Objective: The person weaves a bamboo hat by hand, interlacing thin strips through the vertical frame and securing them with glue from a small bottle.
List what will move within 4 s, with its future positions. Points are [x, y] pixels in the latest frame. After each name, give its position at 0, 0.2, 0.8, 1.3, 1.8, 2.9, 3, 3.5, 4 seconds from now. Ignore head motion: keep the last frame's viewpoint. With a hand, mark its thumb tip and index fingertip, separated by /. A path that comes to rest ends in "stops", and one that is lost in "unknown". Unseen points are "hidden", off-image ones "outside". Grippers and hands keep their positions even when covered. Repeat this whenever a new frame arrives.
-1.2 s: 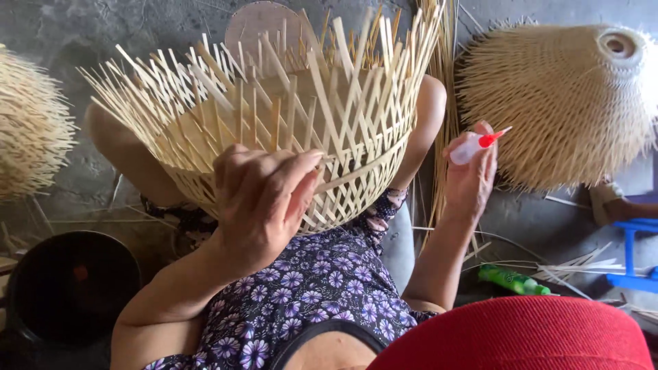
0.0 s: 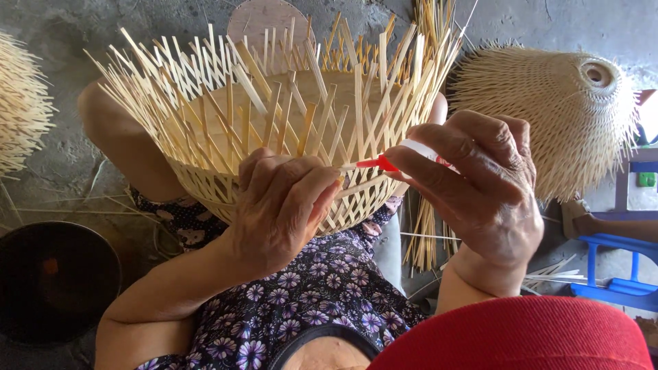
unfinished open-weave bamboo hat: [288, 136] [289, 136] [291, 133] [293, 132] [294, 132] [292, 132] [289, 128] [351, 133] [331, 121]
small glue bottle with red nozzle: [409, 156] [405, 157] [403, 156] [395, 159] [394, 158] [449, 153] [479, 145] [468, 153] hidden
left hand: [342, 185]/[333, 167] [341, 183]/[333, 167] [342, 182]/[335, 165] [343, 182]/[337, 167] [342, 181]/[335, 166] [343, 182]/[335, 168] [341, 181]/[331, 170] [320, 190]/[314, 175] [323, 176]/[325, 169]
right hand: [390, 179]/[396, 155] [400, 181]/[391, 157] [408, 188]/[394, 160] [410, 188]/[386, 159] [409, 185]/[387, 156] [423, 164]/[436, 145] [451, 135]/[482, 109] [462, 148]/[474, 143] [409, 173]/[412, 168]

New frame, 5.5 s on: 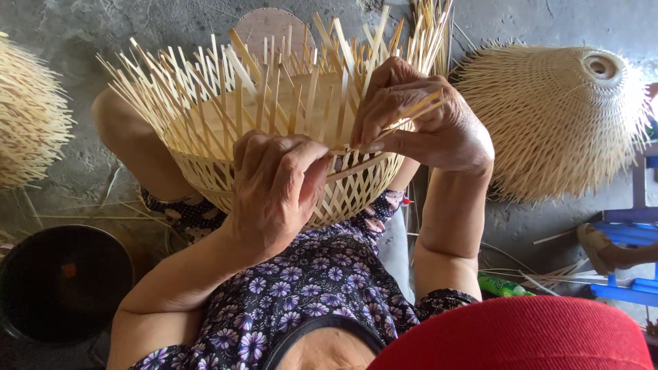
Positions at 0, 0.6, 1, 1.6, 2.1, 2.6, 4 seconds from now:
unfinished open-weave bamboo hat: [290, 132] [291, 136] [291, 139] [297, 133] [298, 129] [299, 131] [302, 123]
left hand: [329, 157]/[319, 147] [323, 138]/[311, 138] [334, 142]/[321, 133] [336, 136]/[332, 142] [344, 138]/[325, 116] [341, 132]/[322, 99] [319, 149]/[316, 135]
right hand: [364, 154]/[365, 143] [332, 143]/[348, 128] [350, 143]/[354, 133] [335, 125]/[347, 104] [366, 132]/[392, 78] [376, 133]/[378, 127] [358, 178]/[379, 129]

